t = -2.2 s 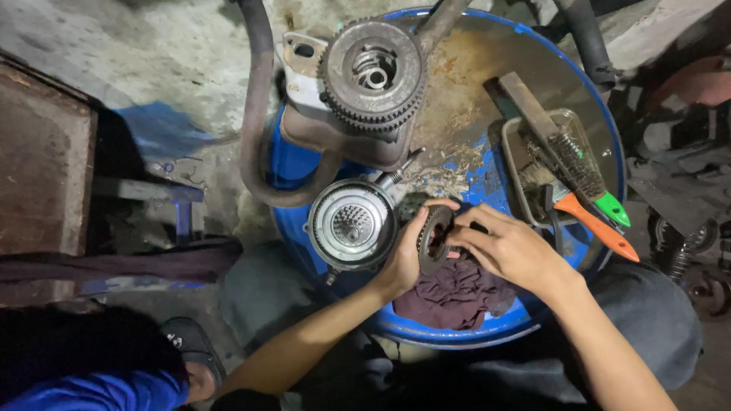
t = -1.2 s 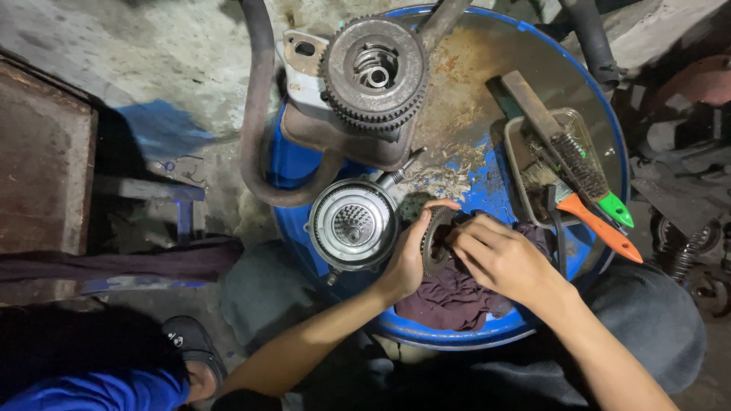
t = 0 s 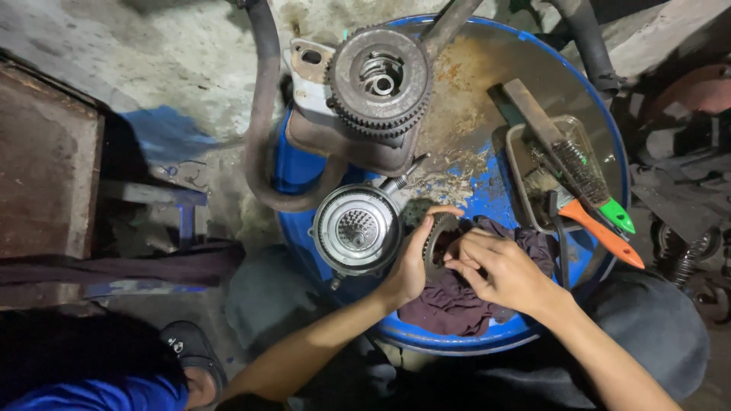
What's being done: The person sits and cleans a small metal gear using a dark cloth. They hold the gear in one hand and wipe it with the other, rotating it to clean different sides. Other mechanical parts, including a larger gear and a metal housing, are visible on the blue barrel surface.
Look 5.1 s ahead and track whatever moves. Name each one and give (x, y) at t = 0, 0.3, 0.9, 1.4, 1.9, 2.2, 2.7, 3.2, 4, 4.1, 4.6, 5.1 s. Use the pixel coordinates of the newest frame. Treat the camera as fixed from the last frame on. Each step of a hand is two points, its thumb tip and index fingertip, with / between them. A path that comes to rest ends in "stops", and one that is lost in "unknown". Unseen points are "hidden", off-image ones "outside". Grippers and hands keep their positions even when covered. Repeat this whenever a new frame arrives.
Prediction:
right hand: (447, 260)/(477, 274) (441, 265)/(475, 275) (431, 258)/(456, 264) (447, 271)/(459, 253) (442, 264)/(467, 253) (440, 264)/(469, 253) (442, 267)/(470, 255) (434, 252)/(478, 262) (455, 243)/(483, 239) (457, 244)/(483, 239) (450, 237)/(477, 245) (456, 255)/(456, 254)

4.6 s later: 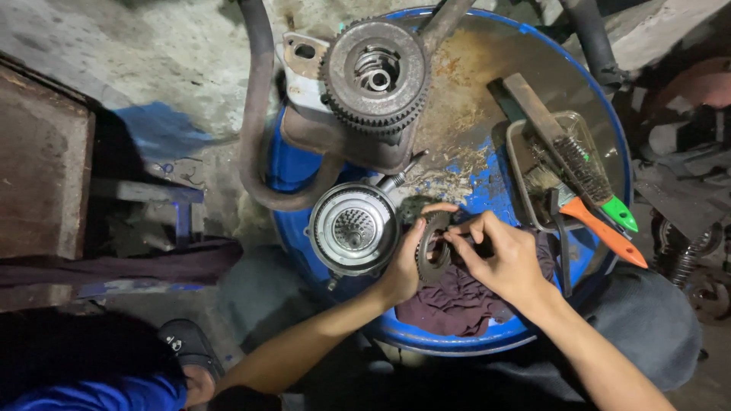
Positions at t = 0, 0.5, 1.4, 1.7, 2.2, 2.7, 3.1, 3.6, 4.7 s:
small metal ring gear: (434, 247) (434, 248) (456, 259) (445, 246) stops
small dark abrasive scrap: (443, 235) (446, 253) hidden hidden (448, 230) (439, 229) (440, 229) (439, 231) (449, 235)
left hand: (422, 219)/(451, 208) (419, 216)/(450, 206) (438, 232)/(473, 252) (421, 197)/(467, 229) (422, 211)/(465, 213) (428, 205)/(467, 217) (427, 213)/(465, 218) (425, 213)/(457, 216) (427, 210)/(469, 227)
right hand: (448, 238)/(475, 246) (453, 256)/(454, 255) (466, 242)/(470, 236) (515, 224)/(481, 216) (453, 236)/(457, 234) (446, 232)/(448, 231) (448, 232)/(447, 233) (449, 232)/(447, 233) (459, 241)/(455, 239)

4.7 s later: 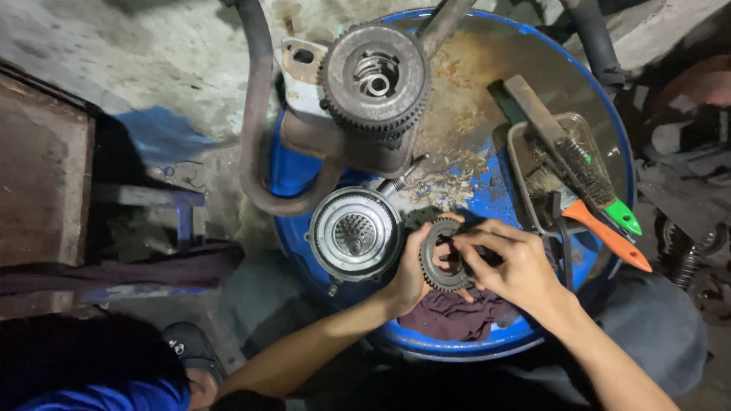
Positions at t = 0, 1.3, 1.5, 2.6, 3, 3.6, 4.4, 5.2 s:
small dark abrasive scrap: (450, 240) (446, 238) (443, 238) hidden hidden hidden (461, 244) (465, 246)
left hand: (428, 215)/(470, 231) (423, 214)/(467, 229) (421, 215)/(466, 227) (421, 211)/(461, 240) (420, 217)/(465, 227) (427, 214)/(474, 236) (443, 213)/(482, 227) (437, 212)/(476, 221)
right hand: (460, 246)/(457, 244) (449, 244)/(448, 241) (448, 241)/(443, 238) (444, 247)/(441, 249) (444, 260)/(437, 257) (456, 257)/(447, 255) (472, 250)/(468, 248) (469, 251)/(467, 247)

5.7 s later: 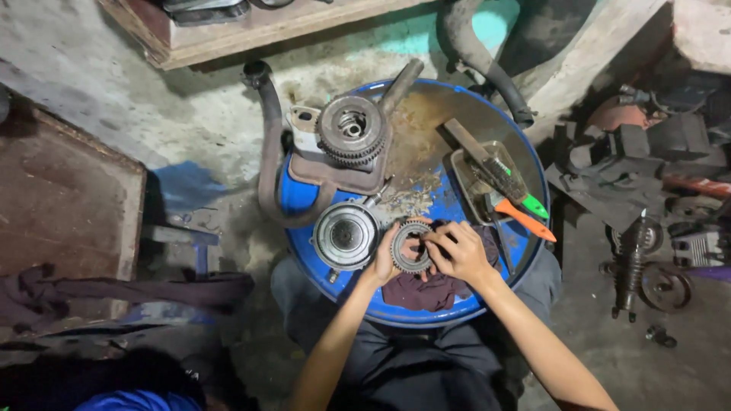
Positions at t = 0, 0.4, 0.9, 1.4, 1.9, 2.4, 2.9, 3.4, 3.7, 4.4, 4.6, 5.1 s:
small dark abrasive scrap: (423, 237) (424, 240) (425, 242) (426, 249) (428, 246) (430, 262) (413, 274) (409, 275) (430, 251) (393, 255) (408, 276) (406, 229)
left hand: (397, 217)/(431, 224) (395, 219)/(432, 224) (400, 218)/(434, 225) (386, 217)/(432, 224) (393, 220)/(426, 224) (396, 220)/(428, 223) (395, 218)/(423, 224) (394, 218)/(423, 222) (393, 217)/(422, 223) (390, 226)/(408, 221) (387, 217)/(420, 221) (387, 222)/(416, 220)
right hand: (427, 243)/(425, 239) (429, 245)/(428, 241) (430, 246)/(428, 244) (433, 252)/(432, 253) (433, 255)/(433, 247) (433, 265)/(432, 264) (419, 275)/(417, 276) (412, 276)/(413, 277) (434, 256)/(436, 258) (396, 258)/(396, 260) (414, 278)/(412, 280) (412, 230)/(412, 233)

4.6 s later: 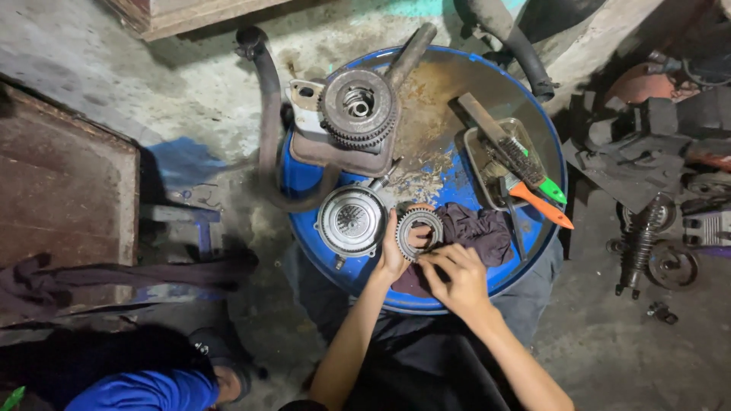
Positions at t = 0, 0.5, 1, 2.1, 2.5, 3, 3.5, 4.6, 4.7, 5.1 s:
small dark abrasive scrap: (417, 258) (415, 210) (432, 251) (435, 238) (415, 207) (401, 236) (438, 236) (406, 249) (409, 254) (430, 239)
left hand: (394, 197)/(428, 202) (394, 203)/(424, 200) (392, 199)/(429, 199) (388, 194)/(431, 201) (391, 202)/(421, 198) (396, 206)/(414, 199) (391, 202)/(431, 213) (380, 210)/(403, 207) (384, 209)/(421, 206) (397, 197)/(432, 206)
right hand: (422, 260)/(421, 263) (421, 212)/(421, 215) (437, 254)/(436, 257) (439, 242)/(441, 245) (422, 210)/(423, 213) (407, 237)/(406, 238) (444, 242)/(442, 241) (412, 252)/(409, 250) (415, 256)/(415, 258) (434, 244)/(431, 241)

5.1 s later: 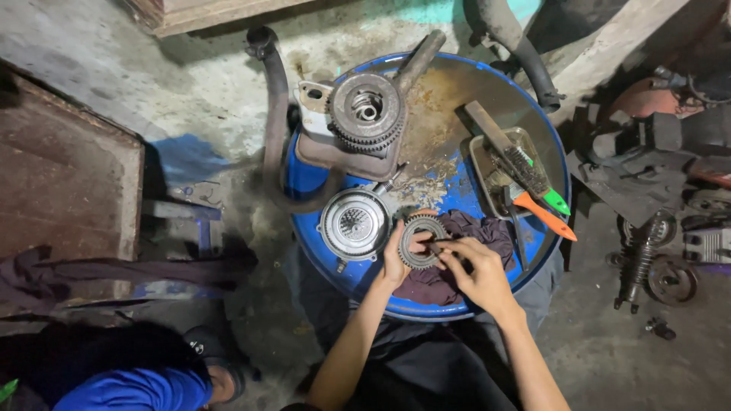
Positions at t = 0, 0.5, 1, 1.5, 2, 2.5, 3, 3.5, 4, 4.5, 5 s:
small dark abrasive scrap: (435, 248) (442, 241) (429, 242) (421, 244) (423, 244) (434, 242) (419, 243) (416, 242) (413, 247) (414, 249) (414, 253)
left hand: (403, 205)/(437, 215) (445, 255)/(432, 220) (431, 257)/(433, 221) (418, 247)/(435, 224) (415, 245)/(434, 225) (413, 244)/(431, 221) (412, 243)/(429, 218) (417, 247)/(430, 220) (413, 247)/(430, 220) (418, 250)/(429, 224) (420, 249)/(423, 234)
right hand: (440, 253)/(436, 250) (452, 241)/(448, 233) (430, 243)/(442, 233) (427, 250)/(440, 242) (433, 256)/(431, 248) (435, 255)/(431, 237) (430, 254)/(439, 241) (432, 252)/(430, 246) (424, 249)/(417, 249) (426, 257)/(426, 244) (420, 255)/(430, 267)

